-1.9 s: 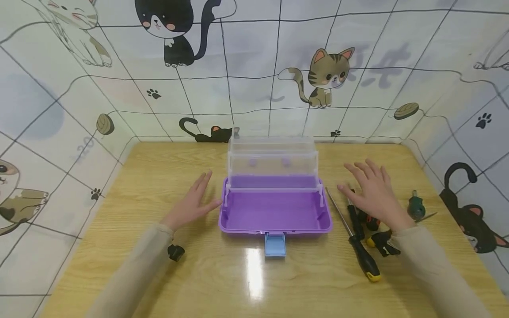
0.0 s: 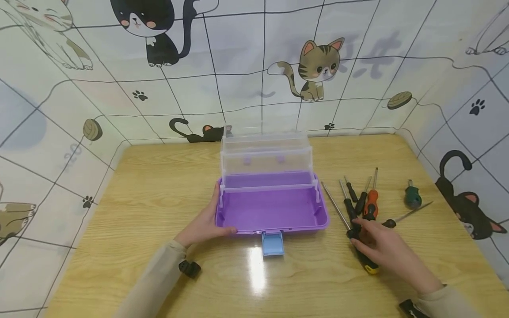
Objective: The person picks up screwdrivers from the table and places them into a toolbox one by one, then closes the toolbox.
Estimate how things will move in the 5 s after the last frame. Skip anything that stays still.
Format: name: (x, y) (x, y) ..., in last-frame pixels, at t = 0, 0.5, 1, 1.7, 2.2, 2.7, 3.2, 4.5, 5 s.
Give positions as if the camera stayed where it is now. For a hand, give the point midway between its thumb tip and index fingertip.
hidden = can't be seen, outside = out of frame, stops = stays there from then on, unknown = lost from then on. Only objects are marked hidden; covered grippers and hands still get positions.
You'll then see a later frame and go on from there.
purple toolbox with clear lid: (270, 193) (270, 193) (270, 193) (270, 193) (270, 193) (270, 193) (270, 192) (274, 185) (275, 181)
long black and yellow screwdriver: (352, 235) (352, 235) (343, 223) (348, 194) (346, 182) (345, 176) (341, 174) (326, 187) (320, 187)
left hand: (230, 205) (230, 204) (229, 205) (229, 204) (230, 204) (229, 204) (229, 205) (235, 195) (237, 191)
right hand: (355, 232) (352, 240) (347, 226) (353, 199) (352, 186) (351, 180) (346, 177) (334, 191) (329, 190)

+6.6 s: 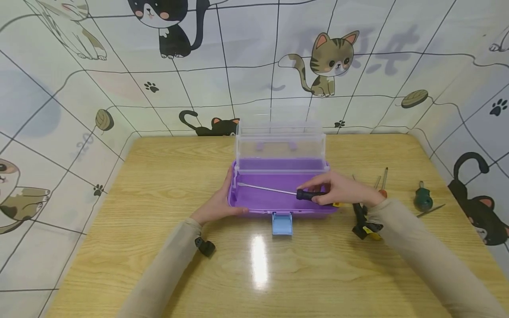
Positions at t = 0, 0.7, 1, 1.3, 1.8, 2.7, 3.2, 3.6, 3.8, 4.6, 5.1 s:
long black and yellow screwdriver: (301, 194) (296, 200) (294, 203) stops
right hand: (309, 196) (304, 202) (303, 202) (302, 203) (302, 199) (319, 188) (335, 183) (349, 184) (355, 184) (372, 189) (380, 191)

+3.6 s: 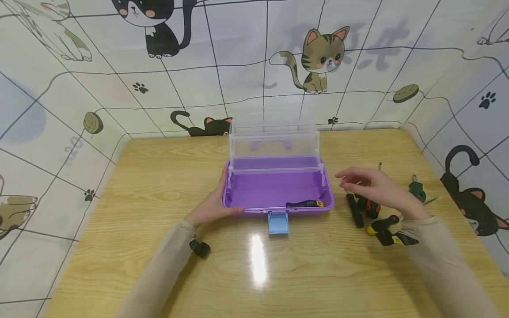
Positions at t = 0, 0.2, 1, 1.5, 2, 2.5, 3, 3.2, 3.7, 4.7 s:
orange-handled screwdriver: (373, 205) (373, 205) (373, 205) (373, 205) (373, 205) (378, 191) (376, 189) (375, 189) (371, 189) (375, 182)
right hand: (343, 181) (349, 181) (366, 185) (373, 187) (386, 189) (381, 193) (377, 192) (375, 194) (375, 196) (382, 188)

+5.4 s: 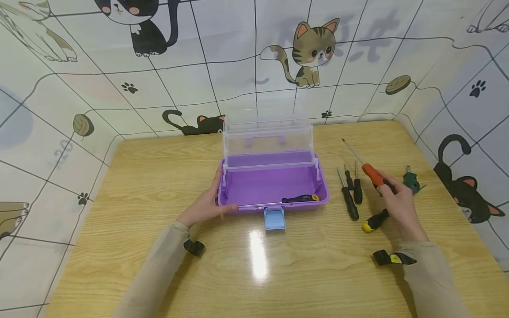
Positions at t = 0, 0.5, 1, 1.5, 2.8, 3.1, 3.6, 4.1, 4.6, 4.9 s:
orange-handled screwdriver: (368, 170) (361, 172) (356, 172) (349, 171) (324, 179) (318, 179) (307, 182) (302, 183) (293, 183) (284, 186)
right hand: (383, 177) (373, 176) (368, 177) (362, 176) (339, 183) (332, 182) (321, 186) (316, 186) (307, 185) (299, 187)

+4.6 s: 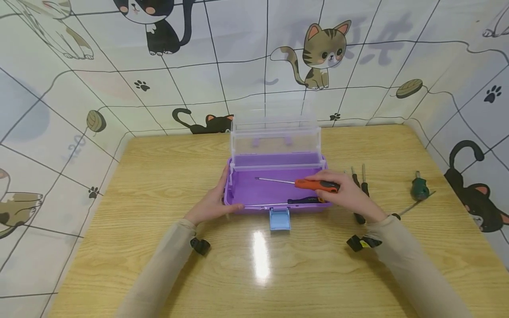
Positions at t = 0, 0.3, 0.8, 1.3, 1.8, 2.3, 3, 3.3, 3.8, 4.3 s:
orange-handled screwdriver: (300, 184) (291, 187) (285, 193) stops
right hand: (315, 186) (306, 188) (298, 195) (296, 195) (299, 189) (311, 184) (328, 179) (336, 179) (344, 184) (358, 192)

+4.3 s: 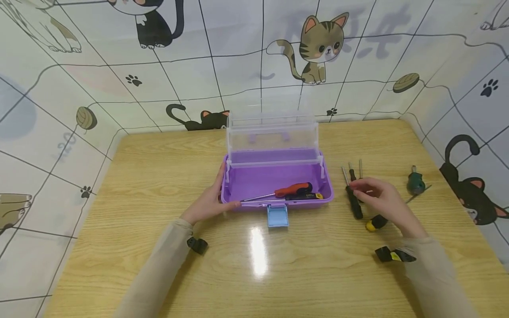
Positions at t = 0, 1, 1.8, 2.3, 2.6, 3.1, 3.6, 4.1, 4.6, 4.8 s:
medium black and yellow screwdriver: (384, 218) (384, 218) (396, 217) (395, 219) (396, 221) (414, 220) (439, 209) (442, 198) (423, 185) (416, 180)
right hand: (356, 188) (384, 205) (401, 217) (396, 218) (399, 220) (420, 219) (446, 209) (447, 198) (428, 186) (421, 181)

